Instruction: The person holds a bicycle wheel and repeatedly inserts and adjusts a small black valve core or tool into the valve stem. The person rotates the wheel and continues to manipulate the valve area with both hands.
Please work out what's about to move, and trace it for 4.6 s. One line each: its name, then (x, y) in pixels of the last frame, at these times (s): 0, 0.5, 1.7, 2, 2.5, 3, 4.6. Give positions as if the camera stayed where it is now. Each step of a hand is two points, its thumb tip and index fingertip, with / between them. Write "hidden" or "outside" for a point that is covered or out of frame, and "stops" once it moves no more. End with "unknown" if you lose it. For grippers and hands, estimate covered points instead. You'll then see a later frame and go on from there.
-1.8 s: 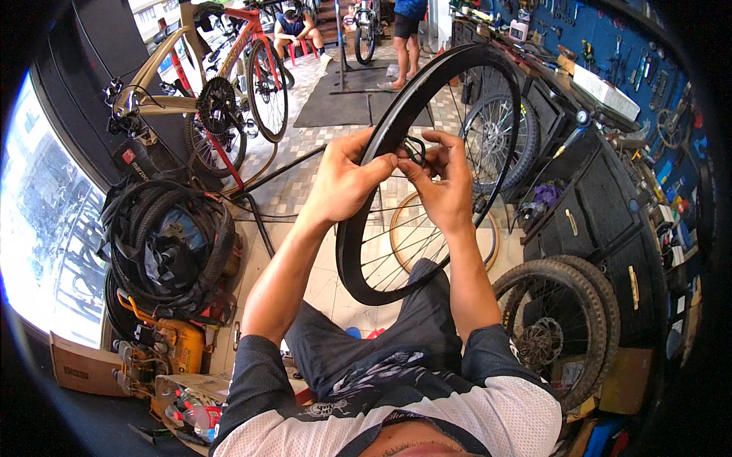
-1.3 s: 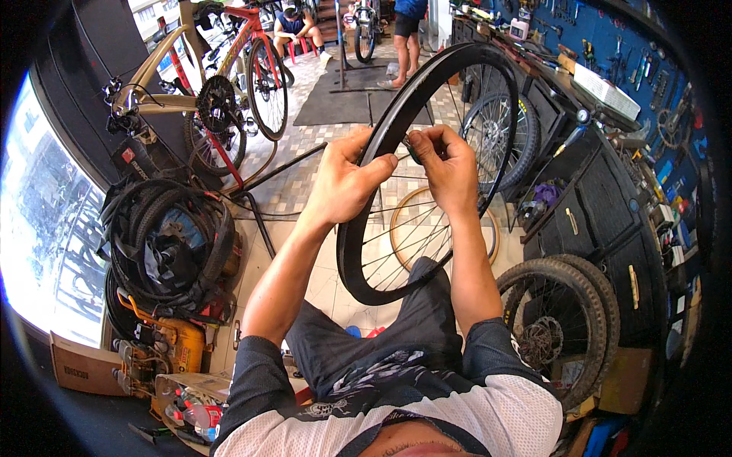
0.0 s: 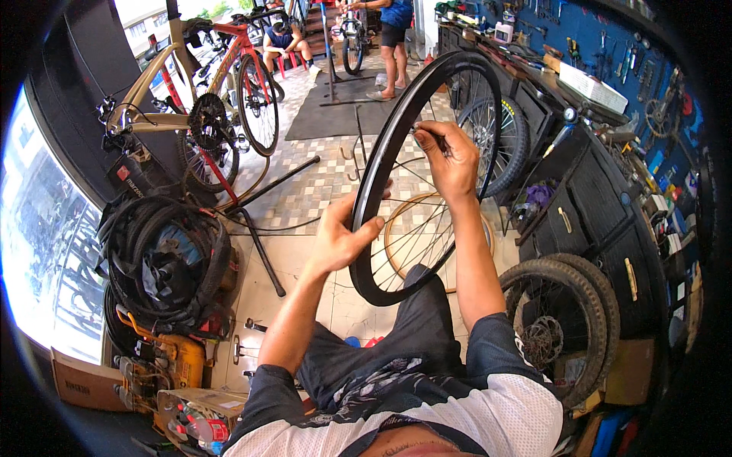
small black and green spoke wrench: (420, 137) (398, 158) (401, 157) (405, 162) (400, 162) (432, 148) (489, 99)
left hand: (377, 218)/(385, 188) (368, 181)/(382, 147) (372, 187)/(384, 156) (371, 186)/(383, 155) (374, 188)/(384, 158) (368, 191)/(376, 157) (355, 224)/(373, 174)
right hand: (416, 133)/(421, 127) (393, 150)/(395, 144) (386, 172)/(400, 154) (407, 153)/(412, 150) (404, 155)/(409, 151) (429, 142)/(433, 150) (473, 88)/(479, 88)

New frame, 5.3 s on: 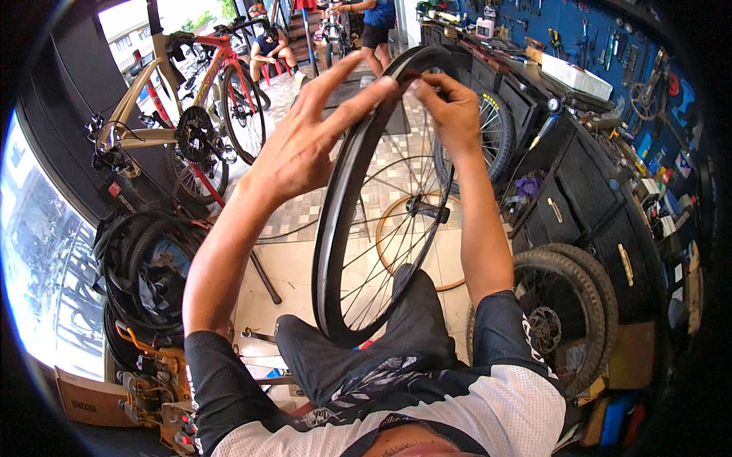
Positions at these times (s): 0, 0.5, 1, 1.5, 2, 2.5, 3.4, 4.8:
black tireless bicycle wheel: (387, 197) (347, 216) (304, 213) (360, 162) (386, 184) (382, 184) (388, 184) (389, 189)
small black and green spoke wrench: (419, 91) (485, 138) (489, 173) (414, 175) (339, 183) (327, 172) (349, 154) (372, 167)
left hand: (347, 139)/(377, 85) (276, 131)/(283, 108) (260, 147)/(252, 131) (271, 159)/(258, 154) (285, 153)/(292, 168) (281, 150)/(297, 164) (294, 160)/(301, 177) (341, 190)/(350, 170)
right hand: (412, 83)/(412, 83) (471, 138)/(479, 121) (476, 178)/(480, 158) (413, 186)/(403, 147) (336, 201)/(334, 166) (326, 186)/(327, 158) (340, 164)/(346, 144) (371, 155)/(379, 161)

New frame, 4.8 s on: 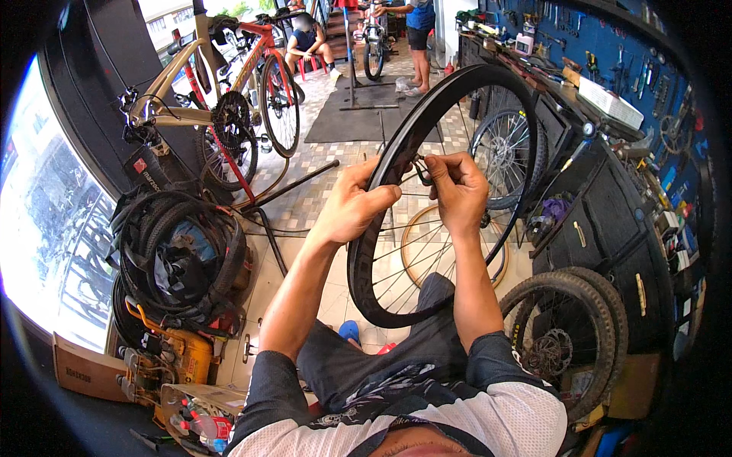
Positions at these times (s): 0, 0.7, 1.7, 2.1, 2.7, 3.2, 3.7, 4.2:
small black and green spoke wrench: (423, 173) (424, 167) (468, 140) (443, 123) (409, 176) (399, 181) (409, 184) (417, 179)
left hand: (395, 192)/(404, 173) (395, 189)/(403, 172) (390, 198)/(400, 158) (377, 219)/(398, 161) (381, 214)/(381, 159) (372, 211)/(389, 162) (378, 214)/(394, 172) (383, 209)/(395, 165)
right hand: (425, 160)/(430, 167) (422, 163)/(428, 158) (462, 144)/(466, 126) (445, 123)/(441, 118) (412, 188)/(411, 161) (399, 193)/(396, 173) (402, 187)/(417, 168) (407, 183)/(418, 166)

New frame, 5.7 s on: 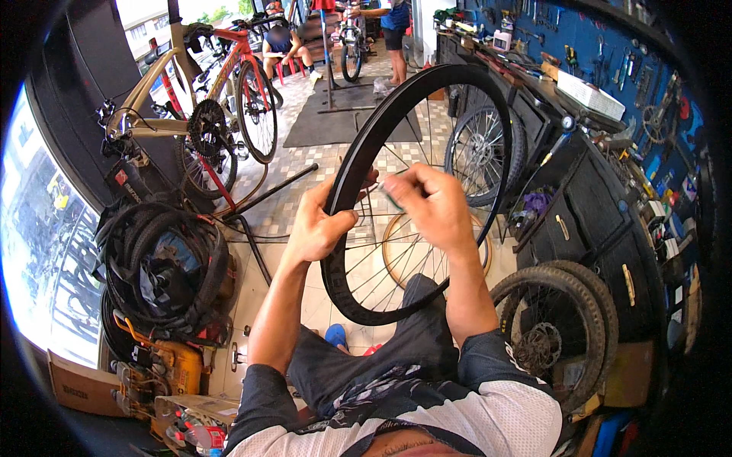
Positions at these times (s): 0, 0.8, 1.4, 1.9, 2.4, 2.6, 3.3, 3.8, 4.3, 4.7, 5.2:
small black and green spoke wrench: (390, 194) (401, 136) (406, 155) (389, 174) (403, 168) (404, 170) (410, 172) (412, 171) (413, 168) (420, 167) (419, 169)
left hand: (349, 216)/(367, 176) (347, 227)/(360, 174) (357, 242)/(364, 190) (374, 182)/(379, 163) (380, 194)/(388, 170) (381, 193)/(392, 166) (375, 198)/(387, 164) (384, 197)/(393, 161) (382, 195)/(398, 166) stops
right hand: (389, 176)/(400, 185) (402, 123)/(401, 127) (402, 139)/(411, 144) (382, 171)/(400, 162) (405, 165)/(408, 154) (396, 171)/(410, 150) (391, 179)/(410, 170) (413, 164)/(421, 163) (407, 177)/(420, 159) (421, 170)/(422, 168) (422, 157)/(420, 158)

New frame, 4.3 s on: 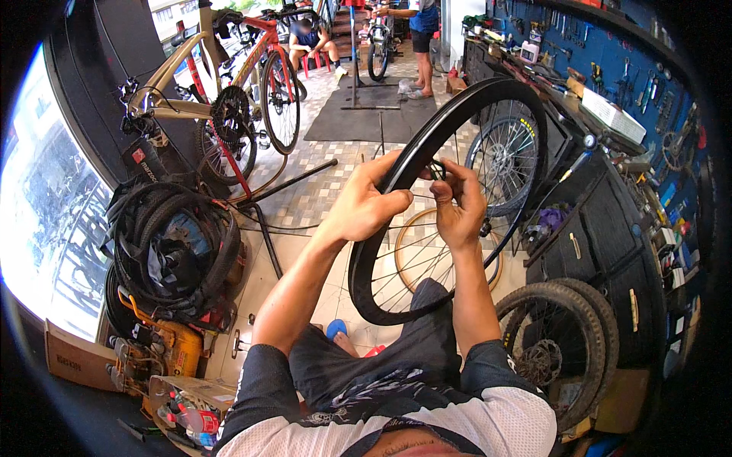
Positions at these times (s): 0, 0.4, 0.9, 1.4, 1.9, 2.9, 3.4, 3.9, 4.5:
small black and green spoke wrench: (437, 173) (444, 172) (443, 174) (436, 182) (481, 142) (457, 145) (422, 182) (422, 174) (427, 178)
left hand: (406, 198)/(423, 169) (415, 199)/(430, 162) (410, 202)/(425, 164) (400, 203)/(417, 163) (389, 218)/(418, 168) (369, 237)/(397, 185) (403, 197)/(410, 162) (404, 192)/(409, 173) (405, 194)/(409, 175)
right hand: (431, 181)/(445, 165) (446, 176)/(446, 173) (447, 163)/(444, 163) (439, 170)/(444, 181) (484, 135)/(481, 133) (455, 132)/(450, 136) (404, 190)/(427, 168) (410, 182)/(428, 161) (418, 176)/(428, 171)

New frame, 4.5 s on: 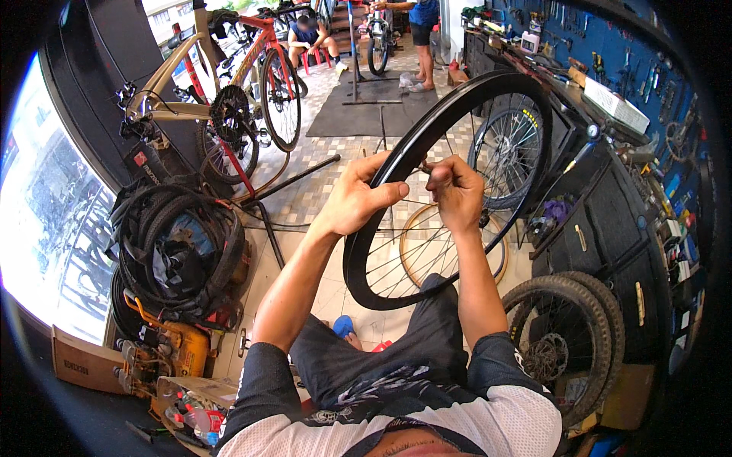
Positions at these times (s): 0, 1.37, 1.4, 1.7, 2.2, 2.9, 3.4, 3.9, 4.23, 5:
small black and green spoke wrench: (429, 171) (434, 180) (434, 181) (432, 175) (441, 187) (452, 133) (451, 145) (441, 161) (443, 179) (438, 177)
left hand: (406, 188)/(410, 169) (404, 197)/(413, 170) (404, 199)/(414, 173) (406, 197)/(415, 173) (397, 193)/(411, 165) (390, 208)/(406, 168) (383, 227)/(405, 188) (387, 212)/(391, 166) (411, 191)/(426, 162) (406, 195)/(419, 170)
right hand: (419, 170)/(430, 164) (434, 174)/(438, 165) (430, 180)/(435, 172) (436, 175)/(438, 164) (443, 169)/(449, 182) (453, 124)/(451, 119) (455, 135)/(460, 131) (439, 158)/(444, 151) (442, 166)/(448, 163) (435, 161)/(429, 164)

